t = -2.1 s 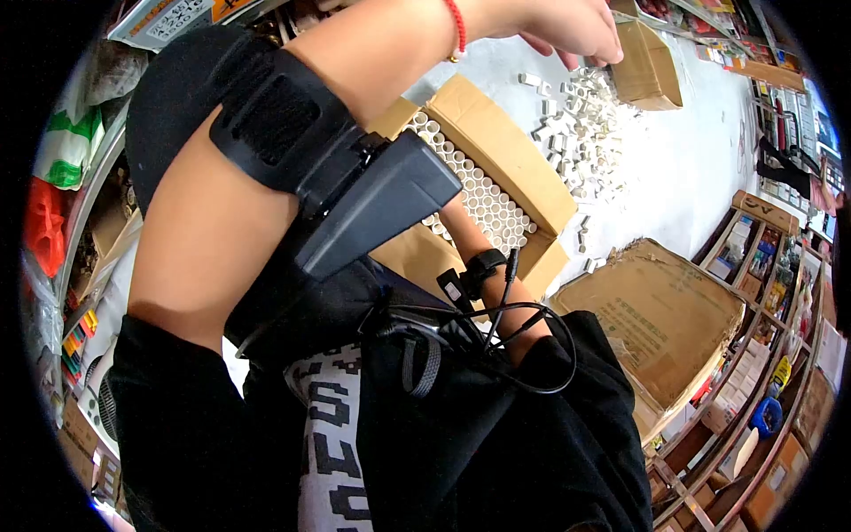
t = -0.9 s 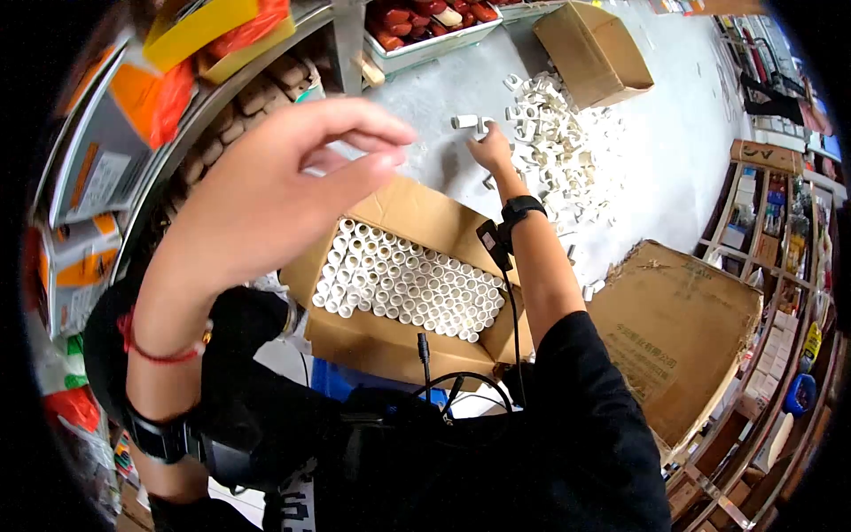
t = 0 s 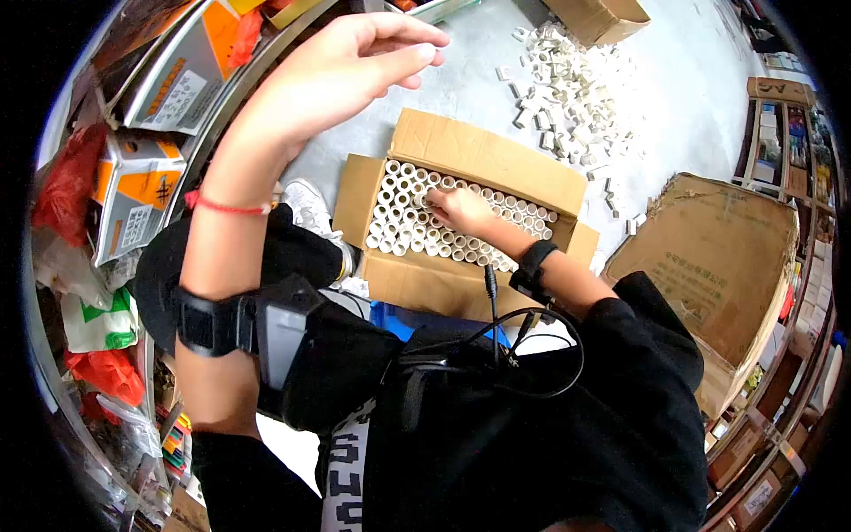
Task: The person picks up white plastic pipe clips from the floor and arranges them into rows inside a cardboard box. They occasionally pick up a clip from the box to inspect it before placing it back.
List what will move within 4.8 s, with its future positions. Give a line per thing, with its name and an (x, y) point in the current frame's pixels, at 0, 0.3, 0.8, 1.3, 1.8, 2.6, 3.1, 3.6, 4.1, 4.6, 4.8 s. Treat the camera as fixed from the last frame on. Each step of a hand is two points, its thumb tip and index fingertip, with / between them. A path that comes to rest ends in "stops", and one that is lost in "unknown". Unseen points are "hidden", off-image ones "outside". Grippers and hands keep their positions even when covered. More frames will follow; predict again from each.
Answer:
white plastic pipe fitting: hidden hidden hidden hidden hidden (619, 203) (597, 172) (534, 164) (466, 197) (433, 176) (428, 170)
white plastic pipe fitting: hidden hidden hidden hidden hidden hidden hidden hidden (421, 188) (410, 178) (407, 173)
left hand: (433, 51)/(447, 43) (445, 69)/(456, 55) (464, 96)/(470, 75) (435, 100)/(441, 75) (448, 121)/(456, 95) (472, 179)/(483, 155) (482, 176)/(486, 172) (495, 156)/(485, 157) (424, 200)/(419, 196) (409, 189)/(413, 171) (407, 185)/(410, 167)
right hand: (434, 211)/(434, 203) (428, 213)/(426, 206) (431, 223)/(434, 203) (424, 226)/(424, 205) (422, 230)/(421, 204) (608, 206)/(621, 199) (593, 179)/(605, 166) (526, 177)/(541, 144) (452, 204)/(456, 184) (427, 178)/(434, 171) (421, 177)/(432, 170)

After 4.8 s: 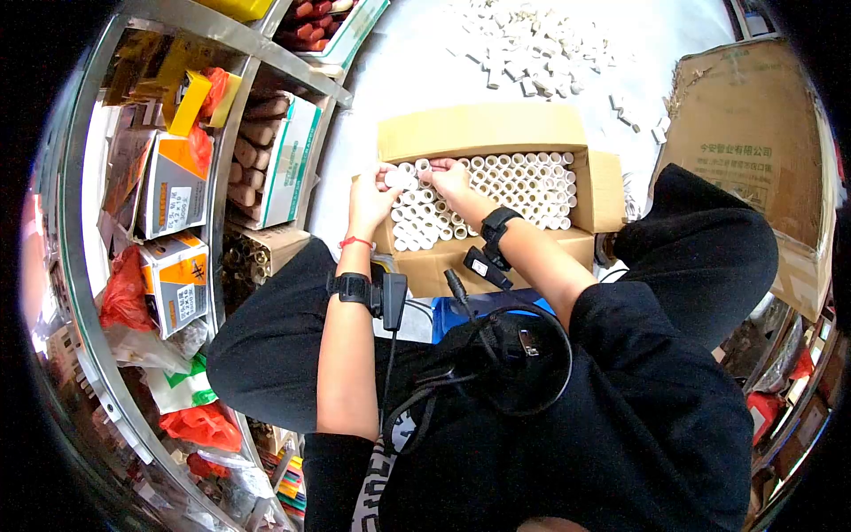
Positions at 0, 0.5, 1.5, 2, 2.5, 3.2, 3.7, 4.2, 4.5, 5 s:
white plastic pipe fitting: (423, 166) (423, 171) (502, 164) (480, 170) (430, 182) hidden hidden hidden hidden hidden
white plastic pipe fitting: hidden hidden hidden hidden hidden hidden hidden (471, 96) (451, 218) (444, 237)
left hand: (400, 188)/(396, 172) (414, 179)/(409, 167) (413, 155)/(411, 150) (301, 116)/(325, 97) (196, 123)/(232, 102) (247, 94)/(282, 75) (297, 64)/(323, 57) (297, 56)/(327, 48) (288, 47)/(327, 38) (286, 47)/(331, 41)
right hand: (418, 175)/(429, 165) (427, 176)/(421, 170) (497, 182)/(504, 183) (480, 179)/(490, 172) (426, 181)/(441, 185) (442, 148)/(449, 146) (501, 125)/(515, 103) (472, 106)/(476, 89) (453, 225)/(449, 212) (449, 241)/(446, 228)

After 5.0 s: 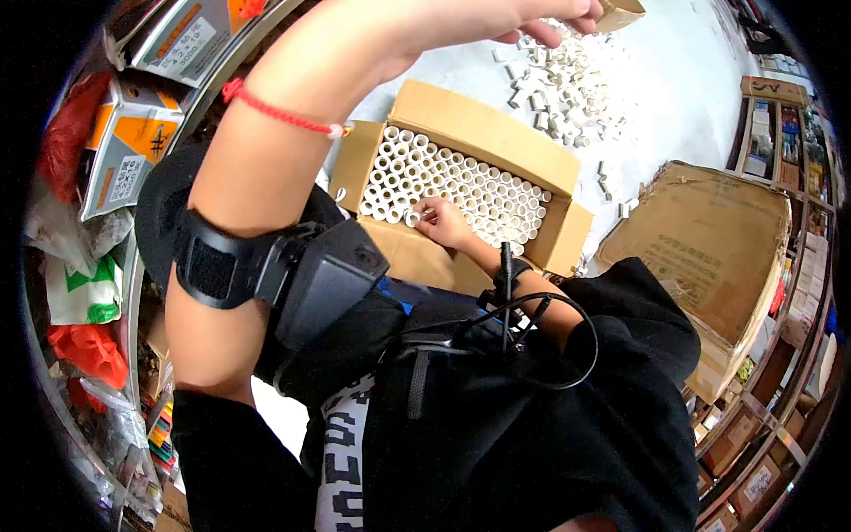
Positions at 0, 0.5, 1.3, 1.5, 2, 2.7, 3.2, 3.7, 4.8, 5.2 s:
white plastic pipe fitting: hidden hidden hidden hidden (480, 114) (448, 107) (451, 103) (447, 109) hidden hidden
left hand: (595, 2)/(591, 23) (631, 18)/(611, 40) outside outside outside outside outside outside outside outside
right hand: (416, 224)/(417, 211) (420, 223)/(420, 209) (460, 125)/(468, 120) (466, 128)/(470, 127) (464, 116)/(476, 118) (437, 120)/(444, 98) (440, 106)/(449, 100) (434, 108)/(440, 101) (429, 208)/(438, 202) (421, 209)/(426, 204)

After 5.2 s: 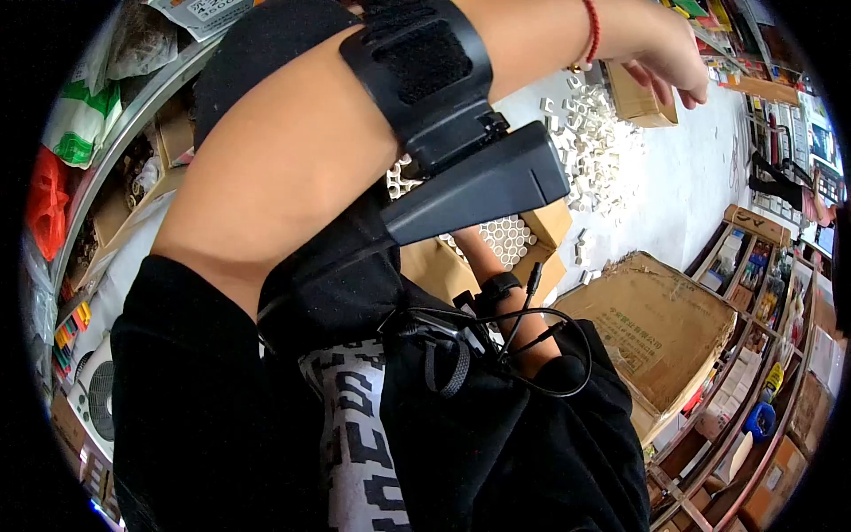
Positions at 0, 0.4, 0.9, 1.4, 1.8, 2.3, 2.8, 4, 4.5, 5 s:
white plastic pipe fitting: hidden hidden hidden hidden (557, 215) (555, 217) (551, 218) (526, 178) (468, 164) (485, 171)
left hand: (687, 96)/(674, 95) (691, 92)/(683, 106) (691, 86)/(685, 102) (634, 79)/(619, 79) (520, 135)/(508, 129) (552, 209)/(553, 198) (544, 214)/(553, 213) (525, 143)/(516, 128) (410, 132)/(407, 112) (413, 134)/(409, 114)
right hand: (430, 204)/(435, 202) (424, 200)/(427, 197) (421, 202)/(422, 203) (512, 198)/(517, 195) (532, 223)/(535, 219) (543, 222)/(551, 226) (542, 216)/(536, 213) (520, 176)/(525, 176) (470, 160)/(462, 168) (485, 164)/(479, 178)

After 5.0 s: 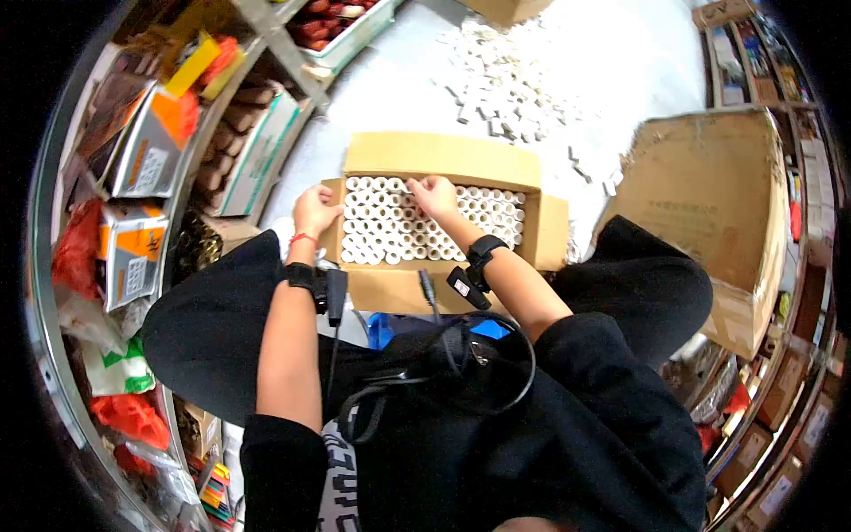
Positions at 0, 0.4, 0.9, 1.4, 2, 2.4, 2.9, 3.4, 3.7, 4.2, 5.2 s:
white plastic pipe fitting: hidden hidden (588, 169) (588, 169) (574, 165) (523, 113) (479, 179) (502, 191) (501, 182) (512, 196) (495, 200)
left hand: (340, 208)/(327, 195) (345, 193)/(341, 184) (338, 196)/(338, 185) (334, 200)/(337, 188) (337, 201)/(340, 190) (437, 99)/(432, 102) (456, 182)/(458, 139) (476, 212)/(485, 158) (476, 204)/(483, 149) (480, 201)/(485, 153) (470, 207)/(473, 162)
right hand: (410, 182)/(418, 195) (552, 185)/(583, 182) (529, 207)/(526, 203) (577, 184)/(587, 182) (571, 170)/(579, 167) (512, 121)/(525, 100) (497, 205)/(507, 146) (511, 220)/(513, 158) (507, 230)/(528, 149) (520, 220)/(539, 183) (498, 222)/(512, 180)

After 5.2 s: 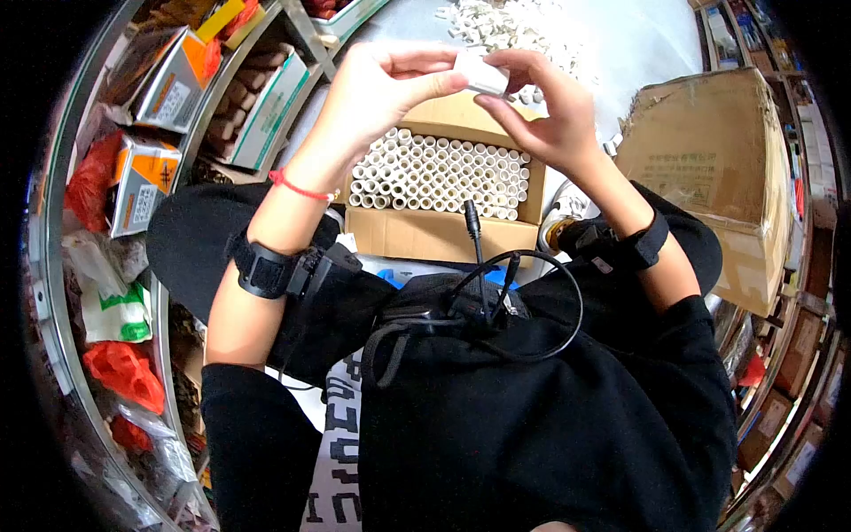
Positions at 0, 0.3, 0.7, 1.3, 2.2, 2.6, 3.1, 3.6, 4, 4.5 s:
white plastic pipe fitting: (481, 74) (451, 80) (413, 168) (406, 171) hidden hidden hidden hidden hidden hidden
white plastic pipe clip: (576, 113) (576, 113) (576, 113) (576, 113) (576, 113) (578, 109) (552, 77) (552, 77) hidden hidden
white plastic pipe fitting: (519, 108) (519, 108) (519, 108) (519, 108) (519, 108) (519, 108) (520, 106) (531, 118) (555, 105) (429, 86)
left hand: (460, 82)/(461, 55) (431, 88)/(430, 63) (311, 60)/(307, 54) (321, 89)/(320, 66) (399, 85)/(405, 66) (421, 84)/(427, 73) (429, 85)/(437, 78) (430, 84)/(434, 75) (433, 82)/(434, 73) (432, 42)/(465, 62)
right hand: (486, 92)/(493, 56) (461, 81)/(448, 100) (409, 176)/(427, 174) (397, 182)/(406, 166) (568, 123)/(586, 115) (563, 115)/(585, 108) (517, 111)/(530, 98) (538, 123)/(540, 109) (561, 113)/(563, 102) (454, 99)/(439, 67)

